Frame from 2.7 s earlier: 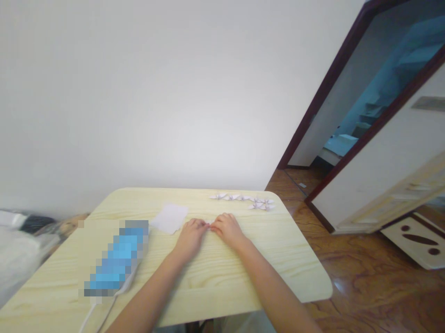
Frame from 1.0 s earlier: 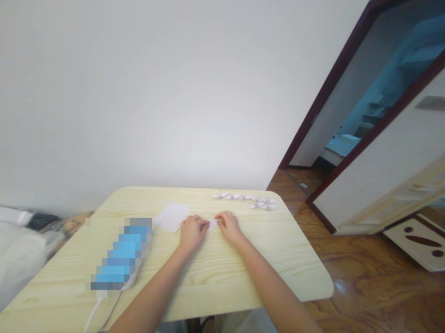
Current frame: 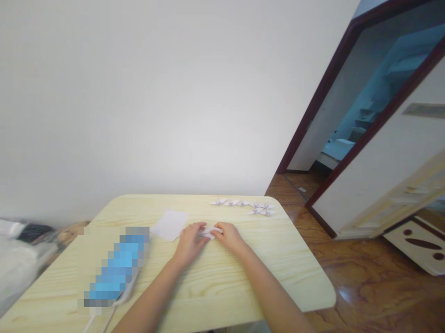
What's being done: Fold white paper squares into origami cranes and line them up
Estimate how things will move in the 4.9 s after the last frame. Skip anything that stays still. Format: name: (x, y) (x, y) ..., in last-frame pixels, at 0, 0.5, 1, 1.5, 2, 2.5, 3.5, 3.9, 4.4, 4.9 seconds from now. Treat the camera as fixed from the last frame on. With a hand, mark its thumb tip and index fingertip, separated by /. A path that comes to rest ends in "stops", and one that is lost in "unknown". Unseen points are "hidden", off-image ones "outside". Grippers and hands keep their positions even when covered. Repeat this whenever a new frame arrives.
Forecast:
left hand: (206, 237)/(206, 226) (209, 237)/(213, 235) (209, 234)/(210, 235) (207, 233)/(207, 233) (207, 233)/(206, 233) (209, 239)/(214, 234) (206, 235)/(210, 235) (200, 236)/(208, 233) (206, 238)/(207, 233) (201, 231)/(204, 230)
right hand: (213, 232)/(212, 232) (213, 231)/(215, 230) (216, 236)/(214, 232) (215, 230)/(215, 232) (215, 231)/(216, 230) (217, 230)/(216, 223) (211, 239)/(209, 237) (210, 235)/(210, 235) (210, 233)/(211, 234) (213, 233)/(210, 225)

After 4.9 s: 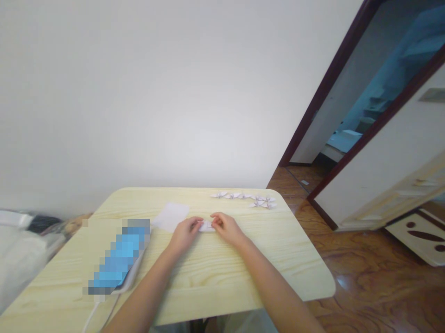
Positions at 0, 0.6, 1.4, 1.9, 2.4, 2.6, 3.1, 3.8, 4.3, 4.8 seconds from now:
left hand: (202, 223)/(204, 222) (203, 228)/(205, 225) (206, 230)/(208, 230) (205, 236)/(209, 230) (203, 226)/(206, 219) (203, 227)/(207, 221) (204, 236)/(209, 234) (204, 229)/(206, 231) stops
right hand: (214, 225)/(210, 218) (212, 227)/(210, 226) (218, 231)/(209, 230) (213, 234)/(208, 230) (212, 232)/(210, 226) (213, 233)/(210, 227) (212, 234)/(209, 228) (211, 232)/(210, 231) stops

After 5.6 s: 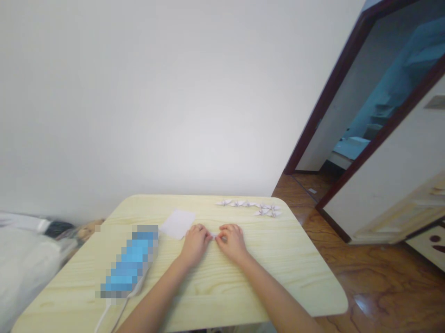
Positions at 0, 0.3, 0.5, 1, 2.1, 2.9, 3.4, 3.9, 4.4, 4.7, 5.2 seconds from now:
partly folded white paper crane: (214, 237) (214, 236) (215, 238) (216, 237) (219, 237) (215, 239) (223, 226) (224, 224) (222, 227) stops
left hand: (210, 236)/(209, 238) (212, 238)/(210, 239) (210, 235)/(210, 238) (212, 237)/(216, 234) (218, 257)/(220, 238) (213, 258)/(208, 238) (218, 234)/(219, 233) (222, 227)/(221, 224) (220, 229)/(218, 230) stops
right hand: (218, 237)/(218, 240) (220, 237)/(219, 239) (220, 237)/(220, 239) (220, 237)/(220, 239) (224, 236)/(224, 232) (219, 243)/(216, 234) (226, 229)/(227, 228) (226, 229)/(227, 226) (225, 230)/(227, 229) stops

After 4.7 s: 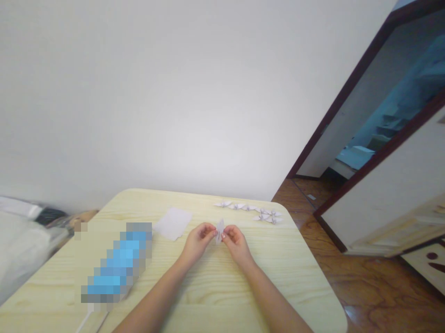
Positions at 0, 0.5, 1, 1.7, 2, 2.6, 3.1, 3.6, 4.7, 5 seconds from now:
partly folded white paper crane: (220, 231) (219, 231) (220, 231) (218, 229) (216, 227) (214, 227) (215, 230) (216, 230) (219, 236) (220, 242)
left hand: (216, 231)/(215, 233) (216, 232)/(216, 233) (217, 234)/(217, 234) (216, 234)/(216, 235) (214, 231)/(216, 231) (214, 229)/(214, 233) (216, 234)/(218, 230) (216, 234)/(217, 232) (219, 238)/(220, 239) (220, 239)/(219, 244)
right hand: (222, 234)/(225, 233) (222, 235)/(224, 234) (223, 235)/(224, 234) (221, 237)/(218, 234) (221, 237)/(216, 232) (223, 238)/(215, 232) (222, 235)/(220, 233) (222, 235)/(220, 234) (221, 234)/(222, 234) (220, 235)/(220, 237)

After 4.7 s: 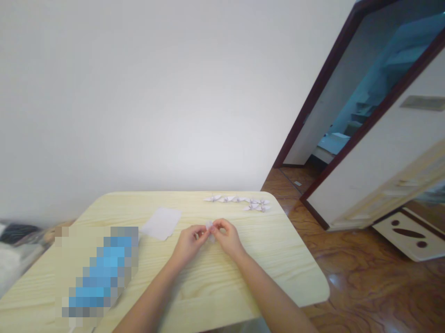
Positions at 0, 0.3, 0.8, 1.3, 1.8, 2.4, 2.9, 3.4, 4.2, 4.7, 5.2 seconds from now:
right hand: (212, 228)/(212, 228) (211, 229)/(211, 231) (213, 233)/(213, 230) (214, 241)/(208, 236) (210, 243)/(206, 242) (214, 239)/(207, 237) (212, 239)/(208, 239) (215, 232)/(213, 234) (214, 237)/(211, 234) (213, 233)/(213, 233) (213, 230)/(213, 232)

